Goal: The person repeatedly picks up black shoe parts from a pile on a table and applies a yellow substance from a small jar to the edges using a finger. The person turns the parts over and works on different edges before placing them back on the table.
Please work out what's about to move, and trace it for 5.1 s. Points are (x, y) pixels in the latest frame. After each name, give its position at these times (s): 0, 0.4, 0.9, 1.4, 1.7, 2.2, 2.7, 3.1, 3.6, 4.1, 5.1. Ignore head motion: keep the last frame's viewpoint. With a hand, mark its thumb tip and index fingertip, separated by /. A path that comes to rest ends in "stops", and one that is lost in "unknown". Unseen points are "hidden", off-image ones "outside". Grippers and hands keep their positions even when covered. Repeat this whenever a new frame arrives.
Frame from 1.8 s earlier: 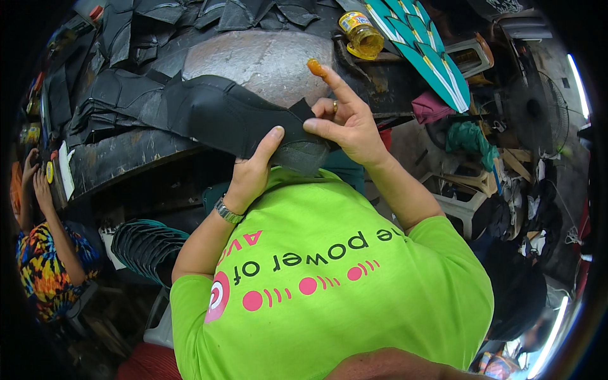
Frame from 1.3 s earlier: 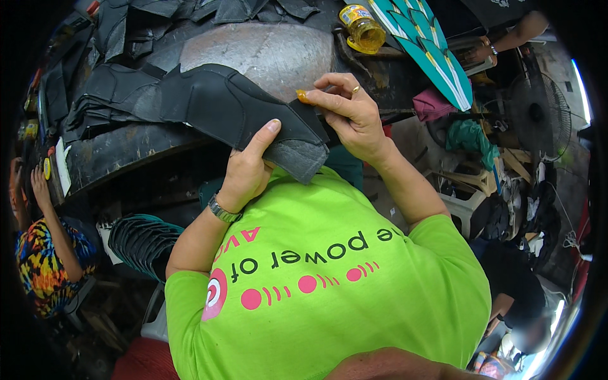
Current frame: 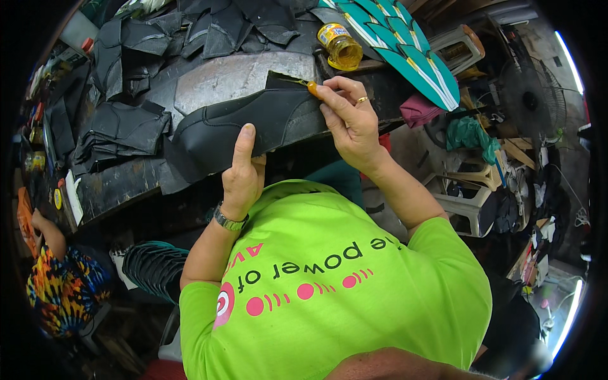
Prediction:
black shoe upper: (242, 125) (240, 126) (236, 128) (184, 103) (284, 82) (262, 104) (262, 129) (263, 129) (255, 124) (251, 122) (253, 116)
left hand: (244, 126)/(262, 115) (242, 125)/(261, 111) (243, 123)/(262, 111) (258, 135)/(264, 118) (226, 161)/(225, 141) (220, 130)/(221, 101) (299, 150)/(296, 152) (294, 149)/(292, 170) (277, 136)/(284, 154) (275, 135)/(291, 135) (267, 119)/(288, 121)
right hand: (325, 107)/(315, 87) (329, 113)/(302, 98) (318, 126)/(286, 128) (335, 111)/(377, 44) (356, 68)/(355, 20) (328, 107)/(349, 66) (340, 98)/(348, 68) (352, 77)/(345, 56) (348, 122)/(332, 106) (319, 132)/(301, 115) (336, 144)/(315, 158)

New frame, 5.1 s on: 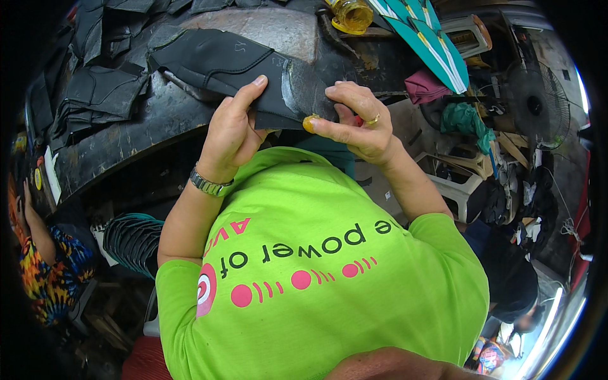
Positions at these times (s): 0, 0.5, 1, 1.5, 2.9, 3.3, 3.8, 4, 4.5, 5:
black shoe upper: (242, 74) (257, 59) (266, 59) (274, 54) (210, 56) (208, 61) (192, 77) (141, 43) (95, 7) hidden
left hand: (259, 78)/(282, 82) (258, 71)/(272, 70) (277, 68)/(294, 73) (285, 63)/(299, 71) (230, 54)/(243, 50) (231, 57)/(246, 54) (243, 70)/(244, 69) (228, 79)/(214, 66) (134, 15)/(121, 26) unknown
right hand: (334, 112)/(311, 125) (359, 107)/(345, 98) (370, 92)/(352, 87) (364, 92)/(348, 83) (296, 90)/(295, 35) (284, 109)/(280, 56) (310, 100)/(304, 71) (303, 56)/(322, 11) (276, 48)/(290, 9) (275, 50)/(283, 13)

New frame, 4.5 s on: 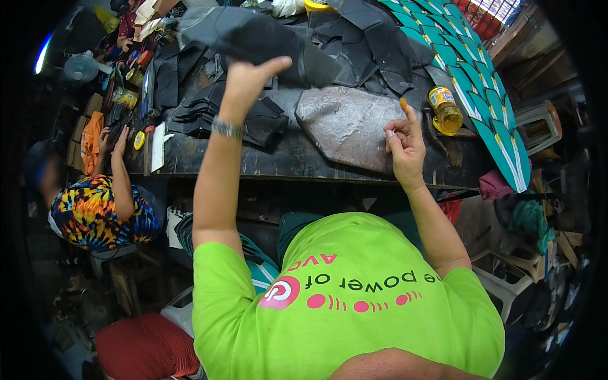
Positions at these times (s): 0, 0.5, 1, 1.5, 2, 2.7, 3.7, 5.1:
black shoe upper: (257, 40) (251, 16) (249, 32) hidden hidden hidden hidden hidden
black shoe upper: (249, 114) (249, 114) (249, 114) (251, 110) (288, 137) (300, 148) (331, 147) (414, 149)
left hand: (287, 65)/(272, 67) (266, 4)/(273, 15) (243, 109)/(219, 101) (239, 114)/(230, 116) (260, 152)/(263, 149) (337, 168)/(346, 164) (355, 162)/(364, 155) (365, 123)/(369, 107)
right hand: (389, 134)/(403, 103) (387, 135)/(398, 105) (385, 137)/(395, 107) (417, 156)/(415, 136) (436, 139)/(446, 118) (388, 172)/(376, 148) (395, 177)/(413, 134) (415, 140)/(419, 115)

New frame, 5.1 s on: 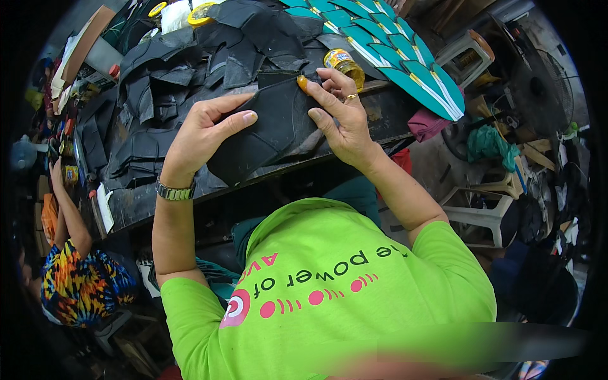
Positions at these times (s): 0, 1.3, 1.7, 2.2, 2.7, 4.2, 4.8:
black shoe upper: (266, 123) (270, 126) (273, 132) (213, 107) (253, 138) (253, 137) (259, 136)
left hand: (251, 116)/(256, 98) (254, 116)/(258, 97) (263, 124)/(268, 102) (172, 101)/(177, 82) (265, 143)/(263, 161) (262, 138)/(281, 134) (262, 134)/(283, 135)
right hand: (310, 112)/(305, 86) (341, 99)/(324, 79) (334, 98)/(306, 84) (280, 148)/(286, 79) (339, 104)/(334, 81) (315, 155)/(291, 144) (329, 158)/(308, 170)

